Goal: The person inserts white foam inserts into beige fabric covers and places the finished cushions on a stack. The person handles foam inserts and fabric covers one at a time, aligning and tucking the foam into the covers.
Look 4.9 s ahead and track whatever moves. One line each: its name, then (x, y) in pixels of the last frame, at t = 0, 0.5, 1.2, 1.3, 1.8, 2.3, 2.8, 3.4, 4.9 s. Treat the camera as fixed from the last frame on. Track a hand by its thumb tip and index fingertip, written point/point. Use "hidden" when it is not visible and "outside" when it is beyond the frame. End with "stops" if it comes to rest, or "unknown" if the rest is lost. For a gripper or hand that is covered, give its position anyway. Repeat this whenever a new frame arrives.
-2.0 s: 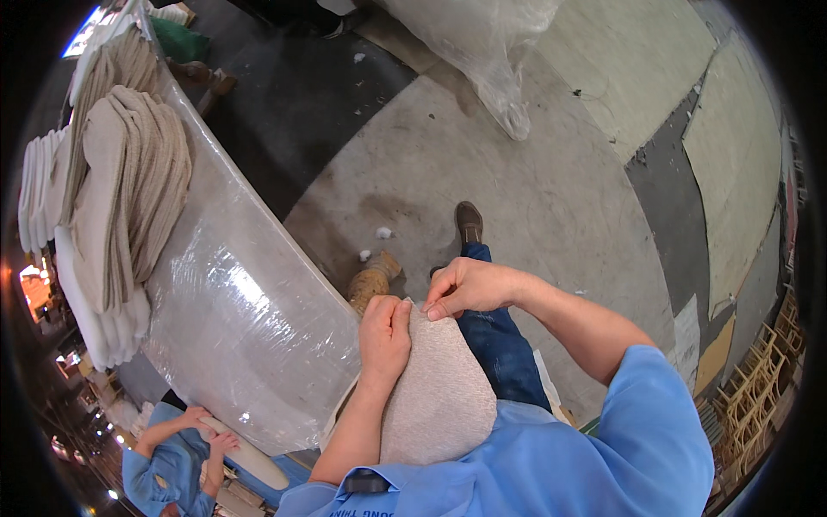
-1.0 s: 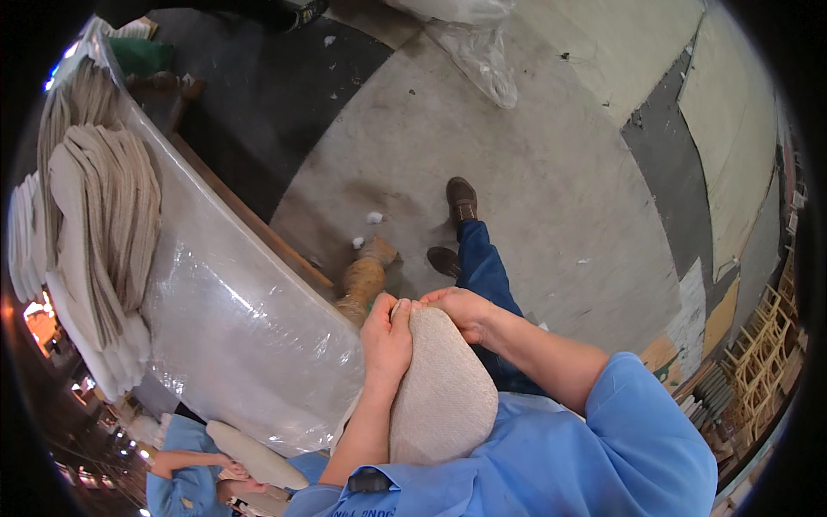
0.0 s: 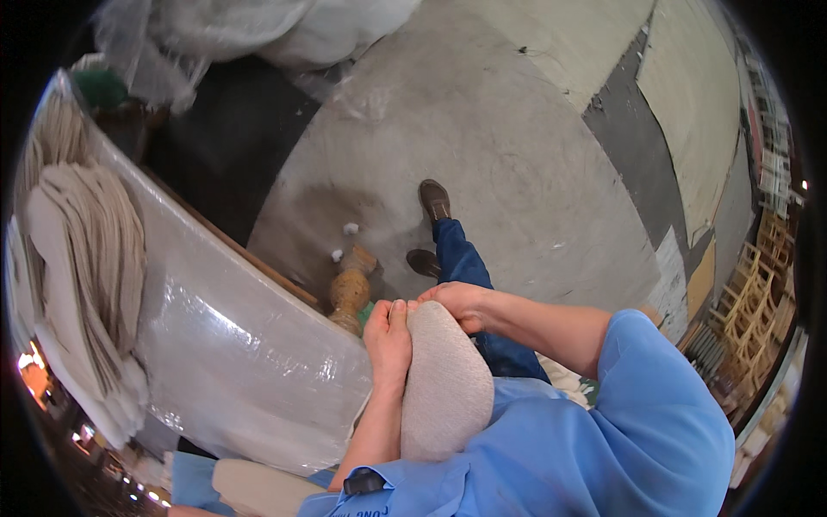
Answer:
beige fabric cushion cover with white foam insert: (443, 385) (415, 392) (425, 404) (423, 402) (417, 386) (454, 399) (448, 394) (386, 399) (379, 385)
left hand: (398, 300)/(403, 317) (393, 307)/(408, 313) (384, 302)/(394, 324) (386, 301)/(394, 324) (383, 305)/(388, 326) (364, 315)/(364, 299) (364, 328)/(355, 301) (390, 450)/(355, 429) (334, 390)/(361, 366)
right hand: (404, 300)/(408, 314) (404, 296)/(411, 309) (449, 352)/(426, 363) (435, 335)/(422, 354) (427, 274)/(401, 322) (432, 338)/(418, 366) (401, 281)/(411, 329) (431, 228)/(433, 274) (387, 379)/(366, 354)

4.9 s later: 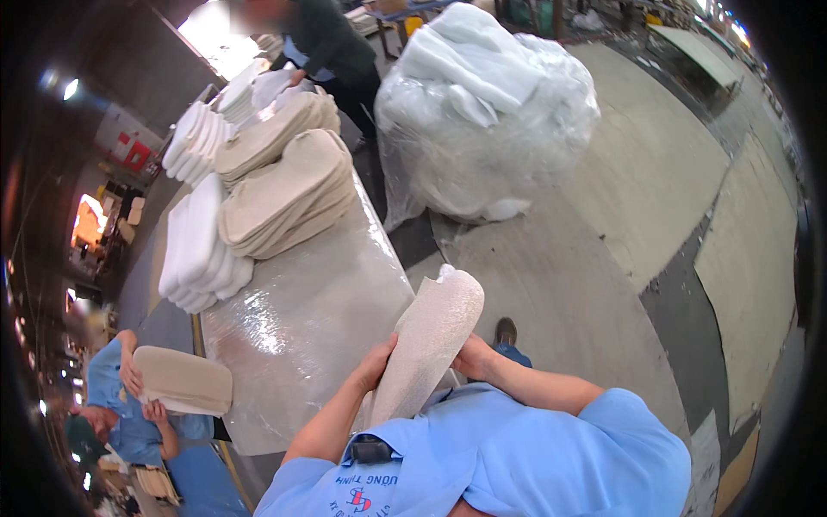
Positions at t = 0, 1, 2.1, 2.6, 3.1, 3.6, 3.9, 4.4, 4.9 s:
beige fabric cushion cover with white foam insert: (424, 346) (444, 357) (449, 364) (454, 370) (478, 379) (460, 377) (457, 379) (465, 331) (454, 320)
left hand: (398, 329)/(417, 340) (414, 322)/(410, 334) (417, 331)/(411, 340) (447, 325)/(433, 335) (456, 322)/(452, 327) (466, 322)/(459, 332) (469, 321)/(466, 317) (477, 283)/(479, 277) (482, 271)/(484, 267)
right hand: (437, 327)/(430, 320) (455, 341)/(454, 328) (465, 338)/(445, 344) (490, 323)/(461, 322) (483, 321)/(457, 331) (490, 317)/(465, 325) (483, 324)/(465, 335) (512, 288)/(489, 281) (499, 281)/(493, 268)

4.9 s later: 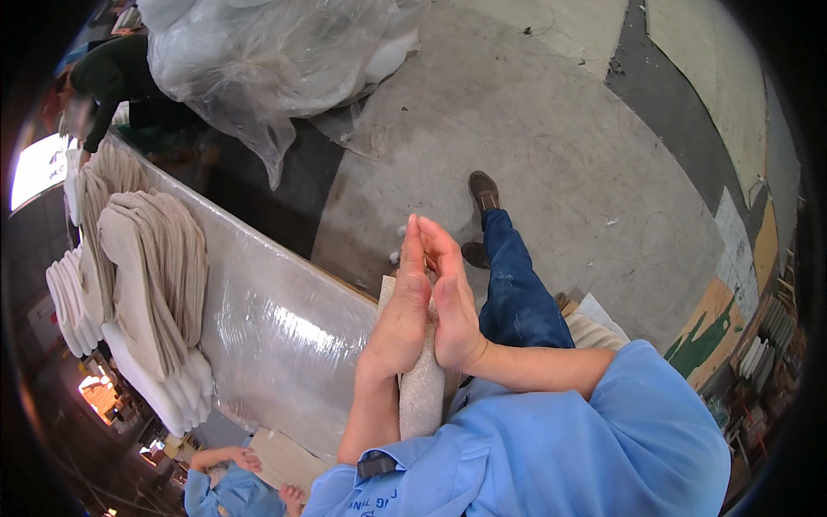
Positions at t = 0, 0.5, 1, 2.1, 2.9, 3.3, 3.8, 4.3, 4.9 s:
beige fabric cushion cover with white foam insert: (421, 381) (434, 348) (457, 353) (399, 383) (346, 379) (321, 388) (303, 361) (304, 393) (304, 434)
left hand: (412, 269)/(410, 221) (388, 259)/(397, 248) (422, 272)/(435, 273) (426, 443)/(407, 414) (418, 421)/(356, 403) (355, 397)/(306, 395) (354, 369)/(307, 375) (345, 384)/(307, 388) (333, 394)/(297, 395)
right hand: (452, 275)/(426, 221) (488, 242)/(472, 234) (432, 249)/(425, 267) (366, 326)/(336, 307) (232, 326)/(243, 334) (217, 375)/(212, 351) (261, 364)/(259, 348) (270, 401)/(242, 395) (325, 492)/(325, 485)

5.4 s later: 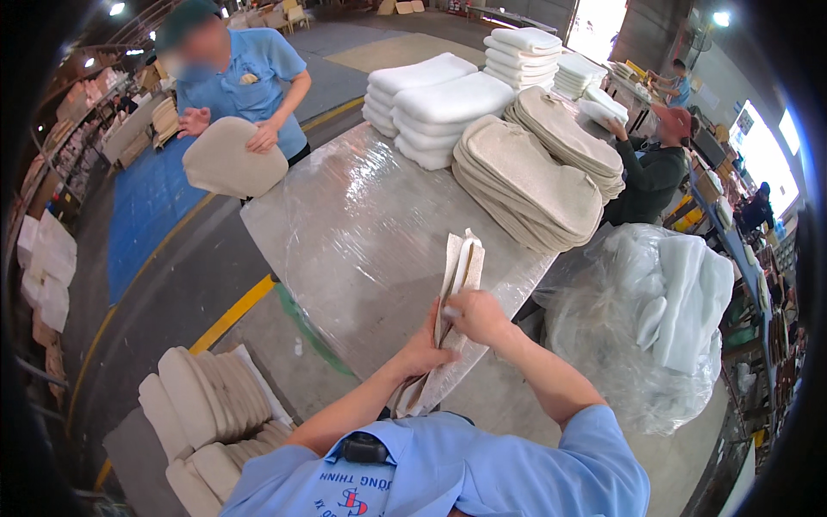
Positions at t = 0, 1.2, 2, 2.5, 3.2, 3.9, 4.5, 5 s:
beige fabric cushion cover with white foam insert: (450, 323) (452, 314) (427, 345) (444, 328) (431, 325) (454, 322) (454, 315) (461, 302)
small white foam scrap: (451, 313) (475, 259) (402, 292) (282, 284) hidden hidden hidden hidden
left hand: (460, 355)/(438, 298) (465, 324)/(452, 285) (397, 300)/(394, 288) (283, 289)/(286, 284) (300, 304)/(307, 305) (470, 261)/(473, 272) (471, 248)/(475, 256) (477, 243)/(482, 241)
right hand: (449, 313)/(450, 298) (466, 258)/(460, 250) (427, 293)/(437, 248) (450, 269)/(463, 243) (441, 275)/(447, 261) (490, 243)/(491, 241) (487, 233)/(482, 239) (492, 241)/(489, 243)

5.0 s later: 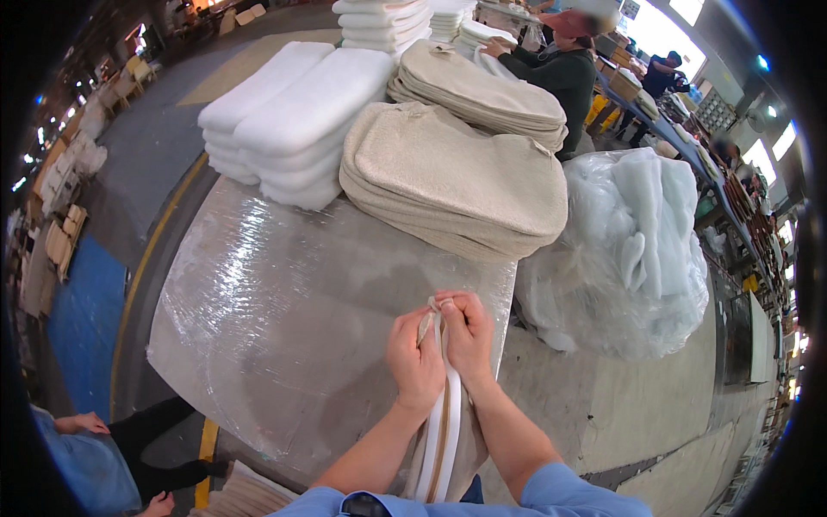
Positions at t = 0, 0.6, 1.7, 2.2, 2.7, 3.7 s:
beige fabric cushion cover with white foam insert: (445, 411) (430, 388) (482, 377) (483, 369) (489, 369) (483, 386)
left hand: (428, 322)/(433, 312) (423, 343)/(425, 335) (482, 311)/(499, 338) (474, 303)/(493, 334) (477, 305)/(494, 334) (471, 301)/(494, 305)
right hand: (446, 304)/(442, 308) (435, 330)/(435, 334) (488, 371)/(487, 361) (487, 390)/(485, 379) (492, 395)/(493, 384) (483, 373)/(478, 363)

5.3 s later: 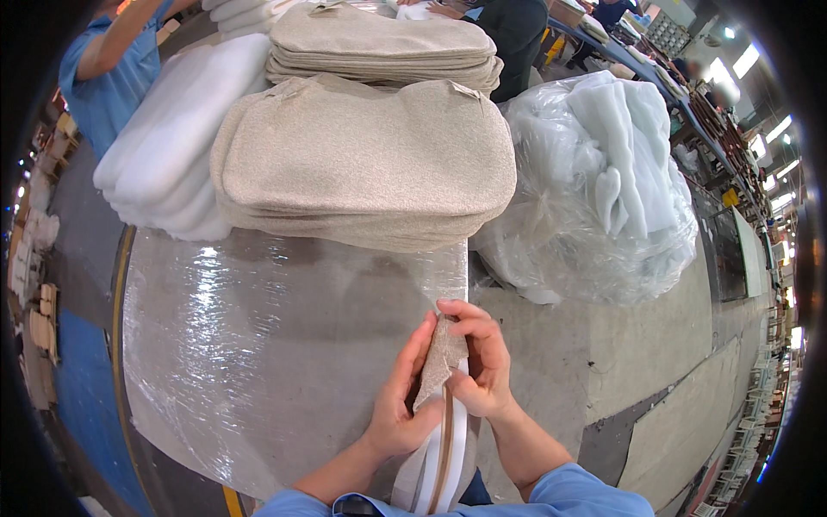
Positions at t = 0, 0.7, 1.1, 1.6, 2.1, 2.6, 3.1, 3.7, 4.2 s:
beige fabric cushion cover with white foam insert: (441, 416) (440, 422) (459, 434) (427, 426) (405, 455) (428, 444) (414, 469) (432, 466) (441, 455)
left hand: (449, 400)/(424, 322) (426, 384)/(438, 372) (458, 386)/(463, 371) (424, 285)/(435, 294) (300, 505)/(275, 469) outside/(379, 501) (419, 357)/(435, 335) (434, 359)/(443, 347) (431, 376)/(444, 373)
right hand: (447, 373)/(451, 332) (449, 375)/(449, 372) (445, 326)/(432, 312) (507, 442)/(503, 417) (548, 380)/(511, 373) (491, 323)/(446, 324) (444, 370)/(445, 363) (437, 377)/(439, 385) (427, 405)/(441, 398)

